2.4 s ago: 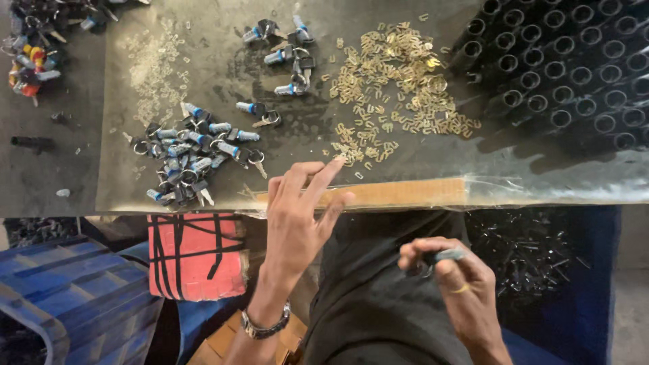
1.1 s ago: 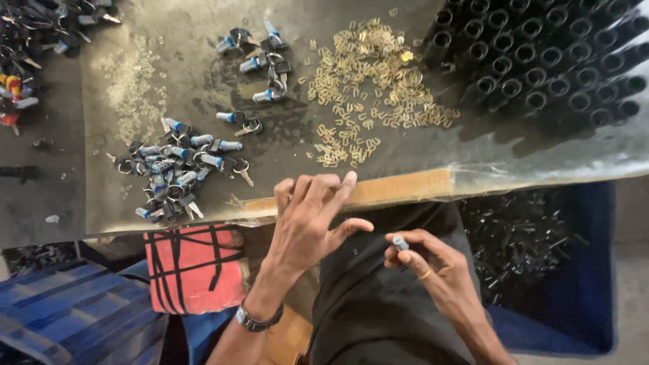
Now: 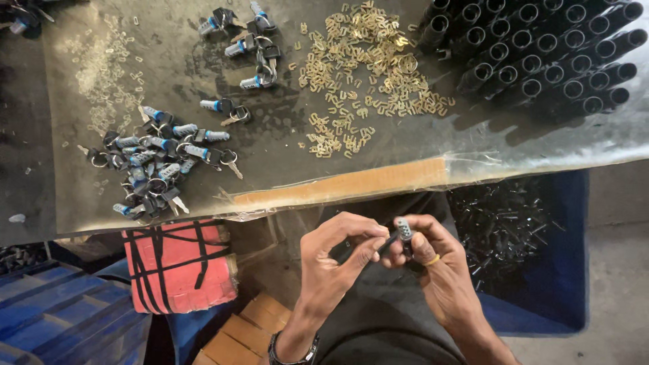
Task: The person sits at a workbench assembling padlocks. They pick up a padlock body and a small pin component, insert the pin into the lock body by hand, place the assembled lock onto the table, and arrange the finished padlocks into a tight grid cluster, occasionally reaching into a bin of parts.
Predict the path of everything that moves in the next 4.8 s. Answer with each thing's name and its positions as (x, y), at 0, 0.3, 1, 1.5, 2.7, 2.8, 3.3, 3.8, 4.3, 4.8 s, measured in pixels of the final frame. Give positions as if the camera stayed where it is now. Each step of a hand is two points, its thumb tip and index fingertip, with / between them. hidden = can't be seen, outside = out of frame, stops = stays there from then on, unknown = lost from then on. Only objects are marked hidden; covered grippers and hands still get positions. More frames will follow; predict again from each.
silver and blue lock cylinder with keys: (404, 232) (401, 239) (402, 263) (380, 249) (407, 253) (415, 254) (426, 261) (437, 262) hidden hidden
black tubular lock housing: (525, 93) (525, 93) (525, 93) hidden (454, 258) (453, 259) (454, 262) (461, 264) hidden hidden
left hand: (380, 240)/(380, 230) (388, 242)/(384, 231) (397, 264)/(400, 247) (380, 252)/(378, 250) (386, 258)/(401, 287) (401, 259)/(411, 287) (415, 269)/(399, 271) (415, 274)/(410, 271) (438, 270)/(436, 259) (203, 166)/(203, 148)
right hand: (415, 238)/(398, 231) (412, 247)/(403, 247) (412, 267)/(414, 256) (508, 113)/(539, 93) (483, 251)/(465, 240) (480, 252)/(469, 236) (475, 249)/(469, 247) (483, 245)/(476, 250) (454, 236)/(451, 249) (486, 232)/(482, 222)

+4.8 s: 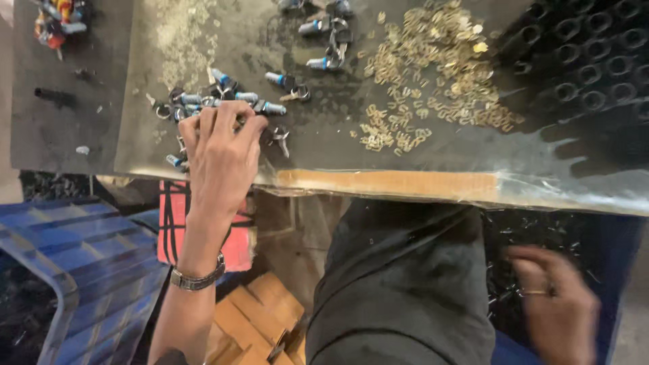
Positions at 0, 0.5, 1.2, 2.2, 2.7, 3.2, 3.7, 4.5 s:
silver and blue lock cylinder with keys: (265, 126) (269, 128) (449, 238) (487, 244) (487, 256) (496, 246) (481, 252) (476, 253)
small brass U-shaped clip: hidden hidden hidden hidden (461, 246) (463, 249) (476, 247) (474, 241)
left hand: (259, 136)/(264, 120) (264, 130)/(272, 116) (396, 161)/(407, 131) (423, 216)/(430, 206) (456, 249)/(454, 241) (453, 249)/(457, 242) (464, 249)/(467, 237) (465, 251)/(466, 240)
right hand: (523, 263)/(521, 252) (378, 239)/(382, 219) (436, 244)/(423, 218) (477, 256)/(466, 240) (476, 266)/(486, 260) (505, 254)/(475, 234) (487, 263)/(476, 261) (480, 265)/(478, 259)

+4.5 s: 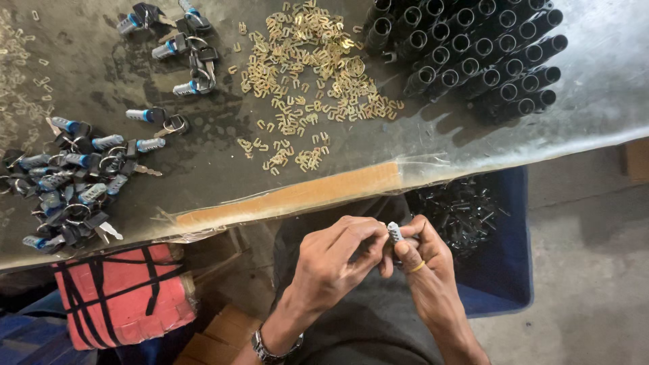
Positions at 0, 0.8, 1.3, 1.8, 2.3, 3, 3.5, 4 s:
silver and blue lock cylinder with keys: (394, 234) (373, 243) (351, 220) (357, 247) (393, 259) hidden hidden hidden
black tubular lock housing: (542, 101) (542, 101) (604, 137) (421, 248) (417, 256) hidden hidden hidden
left hand: (382, 238)/(377, 229) (374, 243)/(376, 238) (337, 224)/(363, 209) (340, 251)/(349, 278) (377, 269)/(362, 272) (375, 264)/(370, 224) (294, 236)/(290, 239) (372, 260)/(373, 255)
right hand: (401, 244)/(399, 238) (517, 172)/(524, 165) (584, 137)/(606, 126) (443, 233)/(432, 231) (428, 238)/(424, 242) (553, 255)/(561, 249) (423, 232)/(440, 217) (432, 203)/(480, 196)

